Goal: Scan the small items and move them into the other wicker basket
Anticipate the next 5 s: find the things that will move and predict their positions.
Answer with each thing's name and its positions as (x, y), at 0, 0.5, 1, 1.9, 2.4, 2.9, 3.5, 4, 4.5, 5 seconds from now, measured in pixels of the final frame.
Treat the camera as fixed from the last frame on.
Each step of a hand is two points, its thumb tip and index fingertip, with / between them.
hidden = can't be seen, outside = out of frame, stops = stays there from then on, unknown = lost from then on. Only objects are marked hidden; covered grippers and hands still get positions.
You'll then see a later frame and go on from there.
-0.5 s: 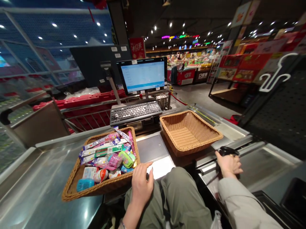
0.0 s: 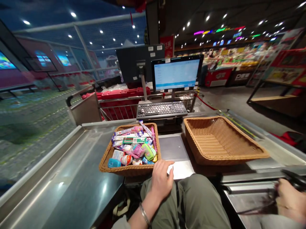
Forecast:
pink candy stick: (154, 137) (154, 137) (154, 137) (154, 137) (154, 137) (154, 137) (152, 131) (151, 127) (154, 126) (155, 126)
black barcode scanner: (236, 159) (203, 143) (172, 129) (168, 135) (167, 138) (168, 135) (170, 135) (166, 136) stops
left hand: (170, 168)/(174, 165) (148, 141)/(152, 135) (152, 134)/(155, 135) (158, 138)/(166, 125) (160, 138)/(171, 128) (148, 134)/(150, 136) (141, 127)/(142, 127) (145, 130)/(144, 129) (149, 130)/(148, 130) (150, 129)/(149, 129)

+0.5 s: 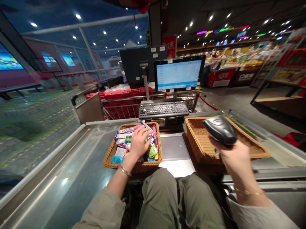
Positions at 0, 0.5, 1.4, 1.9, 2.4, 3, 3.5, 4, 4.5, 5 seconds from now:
pink candy stick: (155, 137) (155, 137) (155, 137) (155, 137) (155, 137) (154, 130) (153, 125) (156, 125) stops
black barcode scanner: (204, 143) (174, 129) (170, 134) (169, 137) (170, 134) (171, 134) (168, 135) stops
left hand: (150, 139)/(154, 133) (154, 133)/(157, 134) (159, 137)/(168, 124) (162, 137)/(173, 128) (150, 133)/(152, 135) (143, 126)/(145, 126) (147, 129)/(146, 128) (151, 129)/(150, 129) stops

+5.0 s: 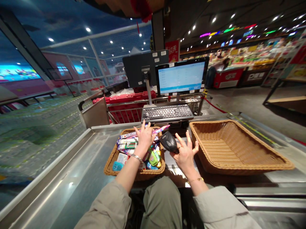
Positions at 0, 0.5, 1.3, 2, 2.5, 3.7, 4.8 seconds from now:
pink candy stick: (160, 130) (160, 129) (188, 128) (218, 132) (206, 144) stops
black barcode scanner: (169, 141) (171, 141) (208, 136) (251, 142) (244, 140) (174, 138) (172, 139)
left hand: (155, 133)/(154, 133) (155, 133)/(155, 132) (182, 130)/(182, 129) (210, 130)/(212, 128) (191, 133)/(195, 127) (152, 133)/(152, 134) (144, 141)/(144, 138)
right hand: (171, 149)/(172, 144) (174, 148)/(175, 144) (206, 143)/(210, 139) (242, 145)/(253, 144) (236, 145)/(245, 145) (176, 145)/(176, 140) (173, 145)/(175, 141)

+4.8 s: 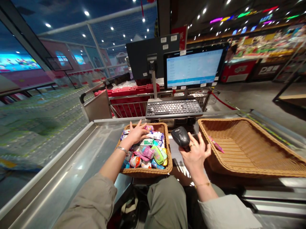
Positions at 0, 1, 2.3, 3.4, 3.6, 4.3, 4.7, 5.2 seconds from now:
black barcode scanner: (181, 137) (178, 138) (175, 140) (211, 138) (228, 138) (267, 145) (265, 144) (230, 139)
white and purple candy stick: hidden (155, 129) (160, 125) (183, 123) (196, 124) (227, 136) (226, 150) (226, 150)
left hand: (149, 137)/(149, 134) (149, 129)/(149, 128) (155, 127)/(154, 126) (174, 124)/(174, 122) (185, 124)/(185, 122) (213, 128)/(218, 127) (209, 130)/(218, 124) (174, 131)/(176, 124)
right hand: (182, 144)/(183, 139) (180, 146)/(180, 142) (177, 149)/(178, 143) (211, 146)/(213, 139) (223, 145)/(231, 138) (254, 148)/(270, 147) (254, 149)/(263, 149) (223, 144)/(232, 140)

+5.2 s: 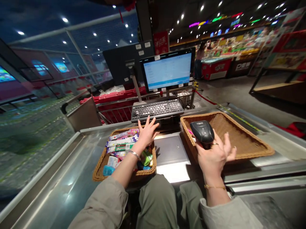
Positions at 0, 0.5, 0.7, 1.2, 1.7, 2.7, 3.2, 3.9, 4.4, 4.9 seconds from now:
black barcode scanner: (202, 133) (169, 135) (161, 136) (160, 137) (161, 137) (159, 139) (159, 139) (159, 139) (171, 136) (203, 133)
pink candy packet: (131, 132) (131, 132) (131, 132) (134, 133) (137, 135) (143, 127) (143, 127) (144, 125) (152, 123) (173, 124)
left hand: (158, 132)/(160, 125) (134, 133)/(134, 128) (134, 129)/(131, 130) (137, 133)/(134, 132) (137, 137)/(137, 134) (141, 130)/(141, 125) (141, 130)/(142, 125) (141, 129)/(142, 124) (149, 126)/(150, 120) (168, 125)/(172, 119)
right hand: (197, 139)/(204, 134) (169, 143)/(171, 137) (162, 143)/(164, 137) (160, 144)/(162, 138) (162, 145)/(163, 139) (161, 146)/(161, 143) (161, 146)/(161, 143) (162, 147)/(161, 143) (174, 145)/(174, 137) (198, 140)/(207, 132)

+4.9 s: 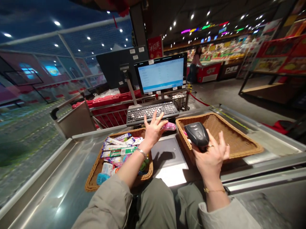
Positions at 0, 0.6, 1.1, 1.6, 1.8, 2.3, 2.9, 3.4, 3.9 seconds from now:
black barcode scanner: (197, 135) (214, 135) (191, 136) (166, 138) (163, 140) (159, 141) (159, 142) (155, 146) (154, 147)
pink candy packet: (169, 127) (199, 150) stops
long green and white pack: (120, 152) (120, 152) (120, 152) (120, 152) (120, 152) (129, 151) (133, 138) (140, 134) (141, 134)
left hand: (164, 127)/(167, 122) (183, 127)/(188, 119) (149, 131)/(151, 124) (124, 142)/(126, 135) (120, 151)/(122, 142) (121, 155)/(123, 147) (127, 143)/(126, 137) (134, 140)/(133, 134) (136, 140)/(134, 134)
right hand: (192, 142)/(201, 134) (205, 140)/(219, 135) (186, 142)/(194, 135) (165, 146)/(169, 140) (162, 147)/(165, 142) (159, 149)/(162, 142) (159, 150)/(161, 143) (157, 153)/(158, 148) (158, 155)/(158, 151)

